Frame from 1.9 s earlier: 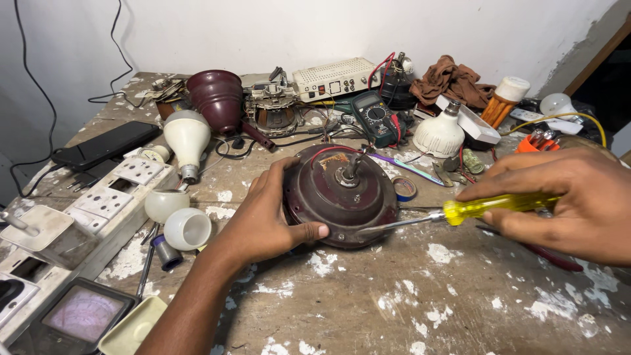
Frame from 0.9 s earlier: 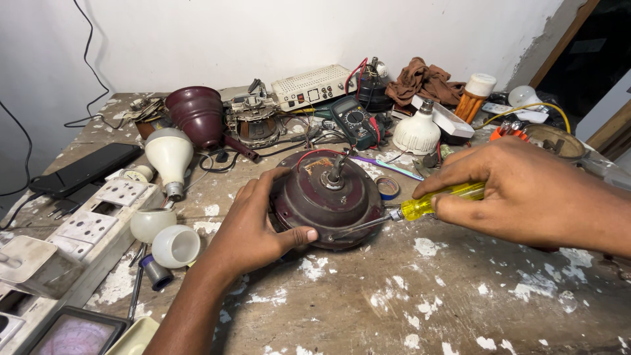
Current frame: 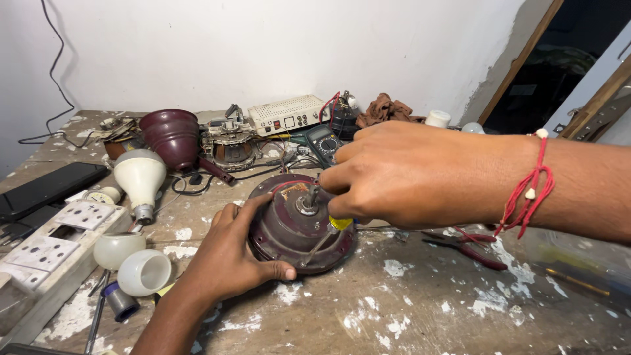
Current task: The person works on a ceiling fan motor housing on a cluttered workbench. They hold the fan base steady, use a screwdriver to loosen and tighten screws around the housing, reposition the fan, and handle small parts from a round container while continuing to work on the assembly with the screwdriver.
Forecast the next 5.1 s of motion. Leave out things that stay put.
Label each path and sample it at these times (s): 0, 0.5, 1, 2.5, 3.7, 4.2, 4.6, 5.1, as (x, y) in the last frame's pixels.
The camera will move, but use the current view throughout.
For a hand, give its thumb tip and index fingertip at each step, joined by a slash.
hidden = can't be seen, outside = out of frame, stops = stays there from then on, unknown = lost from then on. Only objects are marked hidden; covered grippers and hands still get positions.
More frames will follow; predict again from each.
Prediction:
yellow-handled screwdriver: (340, 222) (355, 236) (399, 232) (385, 218) (389, 226) (376, 237) (385, 243) (385, 240)
left hand: (298, 282)/(271, 191) (299, 289)/(279, 194) (309, 284)/(280, 194) (305, 281)/(276, 195) (302, 282)/(280, 192) stops
right hand: (369, 210)/(342, 210) (393, 235)/(364, 219) (438, 226)/(392, 214) (415, 223)/(375, 205) (406, 237)/(379, 213) (389, 247)/(369, 223) (403, 255)/(381, 228) (414, 246)/(381, 217)

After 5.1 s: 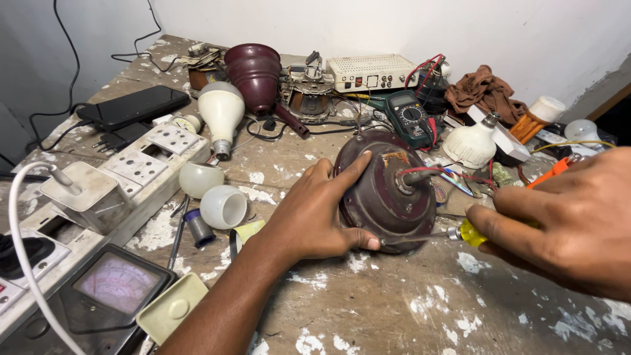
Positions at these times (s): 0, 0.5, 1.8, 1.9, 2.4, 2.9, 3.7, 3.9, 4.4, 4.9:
yellow-handled screwdriver: (473, 233) (467, 252) (466, 245) (464, 250) (464, 253) (485, 248) (500, 260) (514, 270) (504, 237) (493, 229)
left hand: (376, 254)/(367, 153) (378, 262)/(377, 153) (378, 253)/(367, 155) (378, 256)/(372, 155) (377, 259)/(374, 156) (380, 255)/(369, 155) (368, 251)/(348, 156) (362, 245)/(344, 154) (372, 239)/(342, 155) (378, 241)/(348, 155)
right hand: (510, 247)/(474, 207) (511, 276)/(479, 230) (525, 269)/(498, 243) (517, 276)/(493, 247) (479, 270)/(491, 260) (488, 270)/(479, 214) (487, 281)/(511, 251) (503, 292)/(519, 261) (507, 253)/(499, 223) (500, 255)/(491, 220)

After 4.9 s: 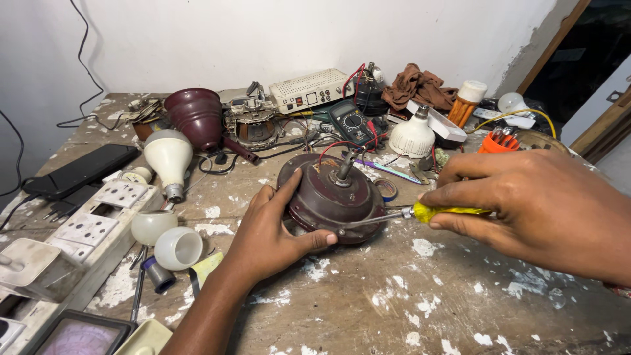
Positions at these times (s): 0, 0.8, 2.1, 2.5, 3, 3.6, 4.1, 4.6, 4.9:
yellow-handled screwdriver: (424, 212) (412, 208) (397, 206) (396, 204) (397, 205) (393, 202) (392, 204) (391, 210) (383, 222)
left hand: (334, 246)/(295, 172) (331, 247)/(294, 174) (330, 251)/(299, 171) (330, 250)/(299, 172) (327, 253)/(296, 173) (326, 255)/(297, 173) stops
right hand: (432, 234)/(423, 204) (429, 224)/(417, 203) (416, 220)/(404, 195) (413, 217)/(403, 192) (414, 217)/(403, 195) (414, 211)/(399, 190) (412, 215)/(396, 195) (419, 220)/(392, 206) (411, 232)/(413, 219)

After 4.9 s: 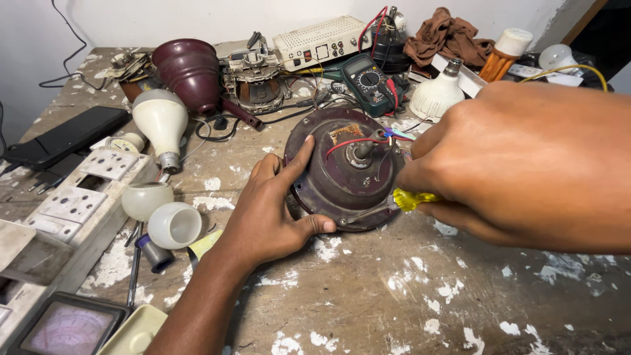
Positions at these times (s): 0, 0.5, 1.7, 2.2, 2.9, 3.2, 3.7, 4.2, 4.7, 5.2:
maroon ceiling fan motor housing: (345, 169) (350, 168) (337, 166) (346, 168) (345, 176) (340, 177) (338, 178) (334, 183) (328, 186) (325, 188)
yellow-handled screwdriver: (406, 199) (415, 202) (420, 176) (416, 113) (397, 139) (386, 152) (387, 153) (386, 154) (379, 157) (382, 153)
left hand: (336, 235)/(310, 139) (336, 241)/(319, 137) (332, 209)/(297, 140) (318, 171)/(284, 131) (278, 139)/(266, 169) (277, 140)/(277, 148) (271, 146)/(266, 152) (266, 154)/(261, 161) (267, 156)/(261, 161) (259, 154)/(255, 170)
right hand: (441, 211)/(442, 196) (434, 220)/(439, 197) (423, 200)/(424, 173) (400, 126)/(412, 115) (383, 158)/(400, 142) (365, 179)/(391, 156) (374, 169)/(387, 159) (374, 166)/(386, 158) (373, 168)/(384, 160) (375, 163)/(388, 155)

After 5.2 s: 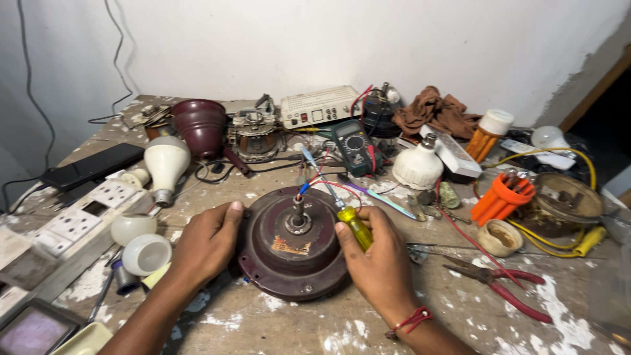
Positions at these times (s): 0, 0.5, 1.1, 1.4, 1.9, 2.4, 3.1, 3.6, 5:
maroon ceiling fan motor housing: (294, 242) (297, 242) (313, 239) stops
yellow-handled screwdriver: (348, 216) (347, 217) (430, 204) (463, 284) (435, 292) (430, 289) (423, 292) (417, 296) (419, 314)
left hand: (238, 203)/(239, 215) (253, 212)/(247, 214) (265, 206)/(260, 204) (271, 205)/(265, 203) (275, 207)/(270, 202) (274, 206)/(269, 202) (273, 206)/(271, 206) (271, 205)/(271, 198) (271, 209)/(271, 196)
right hand: (340, 225)/(355, 218) (338, 225)/(354, 214) (440, 241)/(456, 212) (499, 313)/(473, 276) (483, 314)/(441, 287) (478, 311)/(435, 289) (476, 313)/(423, 293) (483, 311)/(407, 284) (444, 349)/(419, 298)

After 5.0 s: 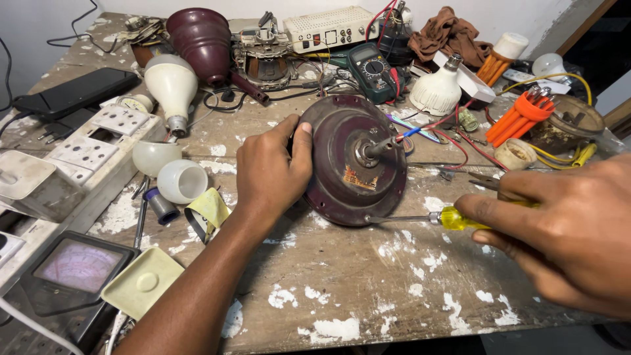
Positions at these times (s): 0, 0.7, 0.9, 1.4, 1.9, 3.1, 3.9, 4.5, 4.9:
maroon ceiling fan motor housing: (353, 160) (350, 161) (343, 162) (349, 163) (337, 165) (341, 164) (349, 170) (353, 169) (335, 171)
yellow-handled screwdriver: (454, 218) (453, 208) (447, 200) (442, 205) (473, 203) hidden (473, 211) stops
left hand: (306, 127)/(299, 116) (301, 128)/(298, 126) (292, 130)/(288, 136) (299, 129)/(293, 131) (287, 132)/(282, 137) (274, 139)/(268, 120) (292, 151)/(291, 131) (284, 154)/(294, 129) (272, 158)/(274, 139)
right hand: (487, 240)/(457, 203) (486, 226)/(462, 195) (504, 217)/(462, 183) (472, 218)/(470, 199) (501, 219)/(475, 183) (416, 180)/(418, 161) (366, 153)/(373, 146) (362, 170)/(372, 154) (347, 153)/(357, 138)

